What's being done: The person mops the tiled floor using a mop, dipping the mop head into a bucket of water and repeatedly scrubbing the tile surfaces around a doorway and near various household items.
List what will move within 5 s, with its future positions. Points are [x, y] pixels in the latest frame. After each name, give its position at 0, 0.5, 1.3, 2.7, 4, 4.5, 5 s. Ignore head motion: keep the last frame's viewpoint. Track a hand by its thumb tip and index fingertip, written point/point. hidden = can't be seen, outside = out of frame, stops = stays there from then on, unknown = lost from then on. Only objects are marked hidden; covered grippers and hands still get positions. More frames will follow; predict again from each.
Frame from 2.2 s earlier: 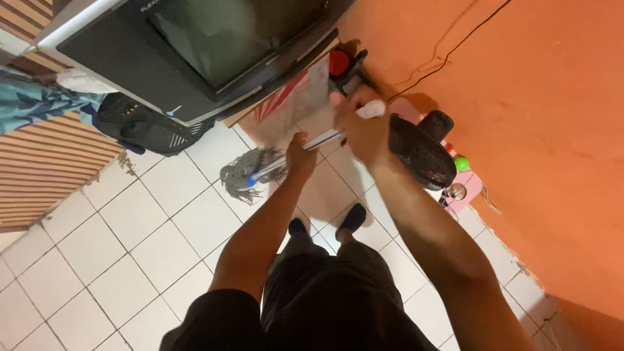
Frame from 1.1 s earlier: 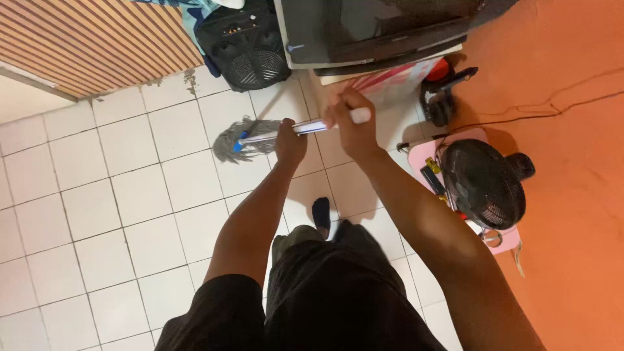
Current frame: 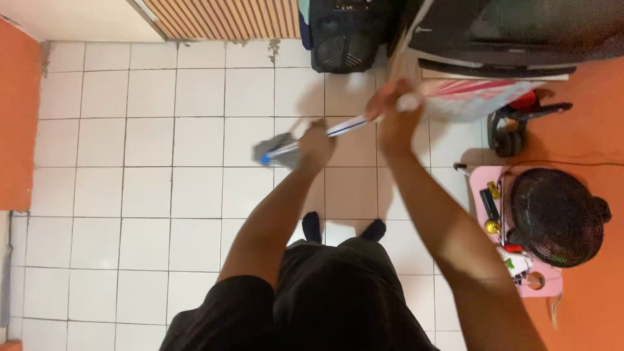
grey string mop with white handle: [294, 147] [298, 140] [290, 71] [206, 110] [130, 113] [106, 105] [88, 97]
left hand: [335, 131]/[325, 122] [341, 116]/[329, 111] [303, 84]/[301, 75] [254, 96]/[250, 84] [190, 102]/[181, 91] [165, 82]/[153, 82] [128, 84]/[124, 83]
right hand: [388, 85]/[386, 95] [343, 33]/[354, 57] [303, 21]/[306, 36] [228, 31]/[238, 47] [131, 36]/[141, 53] [18, 0]/[48, 20] outside

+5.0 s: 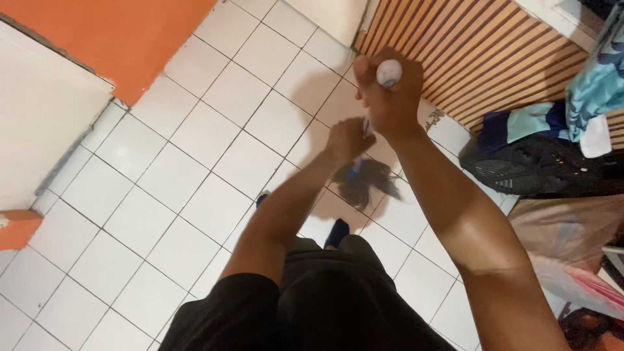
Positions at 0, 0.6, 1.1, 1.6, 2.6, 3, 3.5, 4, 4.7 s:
grey string mop with white handle: [363, 156] [222, 81] [273, 120] [209, 37] outside [88, 18] [38, 116] [73, 80] [74, 212]
left hand: [372, 139]/[364, 132] [267, 96]/[257, 84] [302, 106]/[297, 94] [235, 51]/[232, 42] [176, 4]/outside [157, 21]/[152, 20] [96, 113]/[90, 113] [131, 53]/[124, 48] [125, 180]/[103, 178]
right hand: [357, 62]/[366, 80] [262, 62]/[266, 74] outside/[229, 27] outside outside outside [17, 57]/[33, 64] outside/[11, 38] [55, 150]/[68, 154]

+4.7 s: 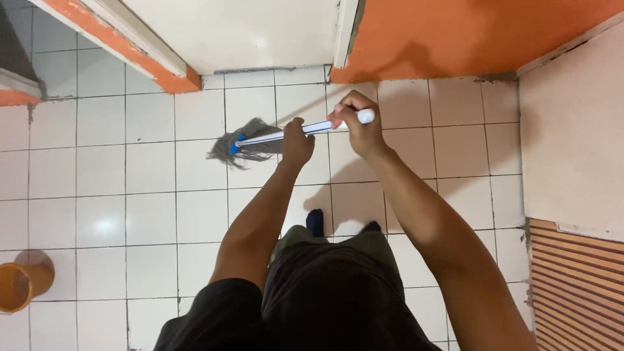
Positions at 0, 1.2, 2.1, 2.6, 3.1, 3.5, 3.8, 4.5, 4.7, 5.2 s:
grey string mop with white handle: [277, 137] [435, 156] [370, 212] [440, 248] [286, 248] [335, 262] [432, 290] [487, 303] [448, 283] outside
left hand: [310, 136]/[302, 122] [429, 161]/[426, 147] [406, 182]/[397, 177] [444, 224]/[433, 215] [323, 229]/[314, 221] [370, 239]/[364, 235] [469, 267]/[461, 255] [469, 282]/[468, 271] [451, 284]/[449, 265] outside
right hand: [340, 108]/[343, 118] [476, 128]/[483, 142] [442, 179]/[451, 192] [444, 225]/[457, 235] [353, 251]/[356, 259] [433, 267]/[435, 278] [516, 301]/[527, 319] outside outside outside

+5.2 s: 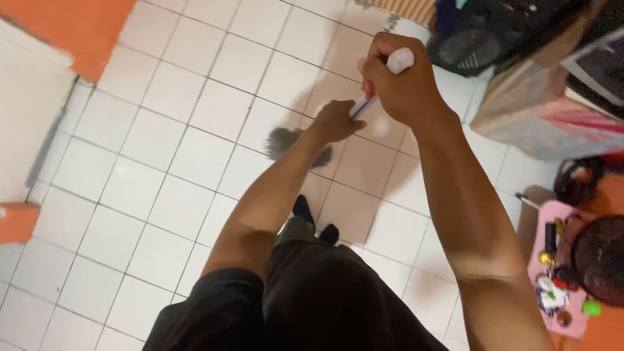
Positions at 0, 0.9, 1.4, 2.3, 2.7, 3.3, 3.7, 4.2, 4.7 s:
grey string mop with white handle: [327, 132] [252, 107] [298, 91] [277, 114] [328, 139] [482, 239] [424, 212] [450, 145] [481, 201]
left hand: [363, 124]/[352, 117] [286, 111]/[280, 102] [341, 107]/[335, 92] [310, 125]/[307, 115] [356, 145]/[354, 140] [487, 223]/[487, 214] [441, 203]/[434, 189] [438, 171]/[442, 157] [485, 207]/[488, 197]
right hand: [365, 62]/[375, 76] [301, 88]/[303, 97] [346, 63]/[348, 80] [358, 106]/[355, 109] [420, 143]/[418, 146] [535, 217]/[542, 233] [549, 224]/[553, 229] [483, 201]/[484, 205] [606, 155]/[591, 182]

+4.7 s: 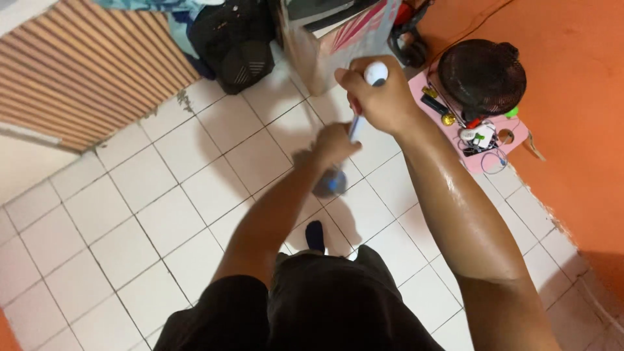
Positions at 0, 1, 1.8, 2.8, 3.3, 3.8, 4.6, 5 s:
grey string mop with white handle: [341, 158] [441, 145] [434, 91] [423, 92] [484, 168] [470, 151] [476, 194] [458, 210]
left hand: [360, 145]/[355, 134] [446, 135]/[441, 126] [443, 111]/[434, 105] [429, 116]/[429, 106] [477, 156]/[469, 144] [454, 138]/[442, 131] [460, 174]/[449, 170] [441, 177]/[431, 165]
right hand: [340, 75]/[355, 98] [504, 51]/[510, 66] [503, 78]/[503, 88] [511, 84]/[508, 95] [520, 79]/[525, 85] [522, 96]/[528, 111] [495, 113]/[507, 122] [481, 135]/[484, 141]

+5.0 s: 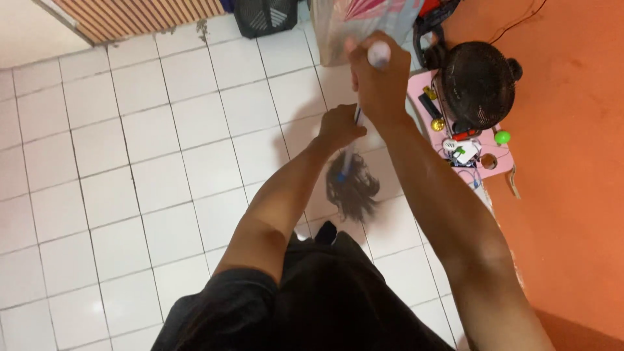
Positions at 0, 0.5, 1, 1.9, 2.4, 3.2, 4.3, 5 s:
grey string mop with white handle: [349, 156] [302, 98] [307, 146] [243, 92] [208, 154] [139, 55] [23, 57] outside
left hand: [362, 133]/[359, 120] [331, 117]/[329, 96] [327, 140]/[319, 132] [284, 110]/[285, 97] [255, 153]/[272, 135] [197, 99]/[199, 93] [92, 100]/[98, 96] [26, 186]/[47, 186]
right hand: [354, 53]/[358, 62] [327, 73]/[330, 91] [275, 41]/[286, 55] [252, 37]/[257, 58] [193, 55]/[203, 78] [105, 50]/[105, 65] outside outside

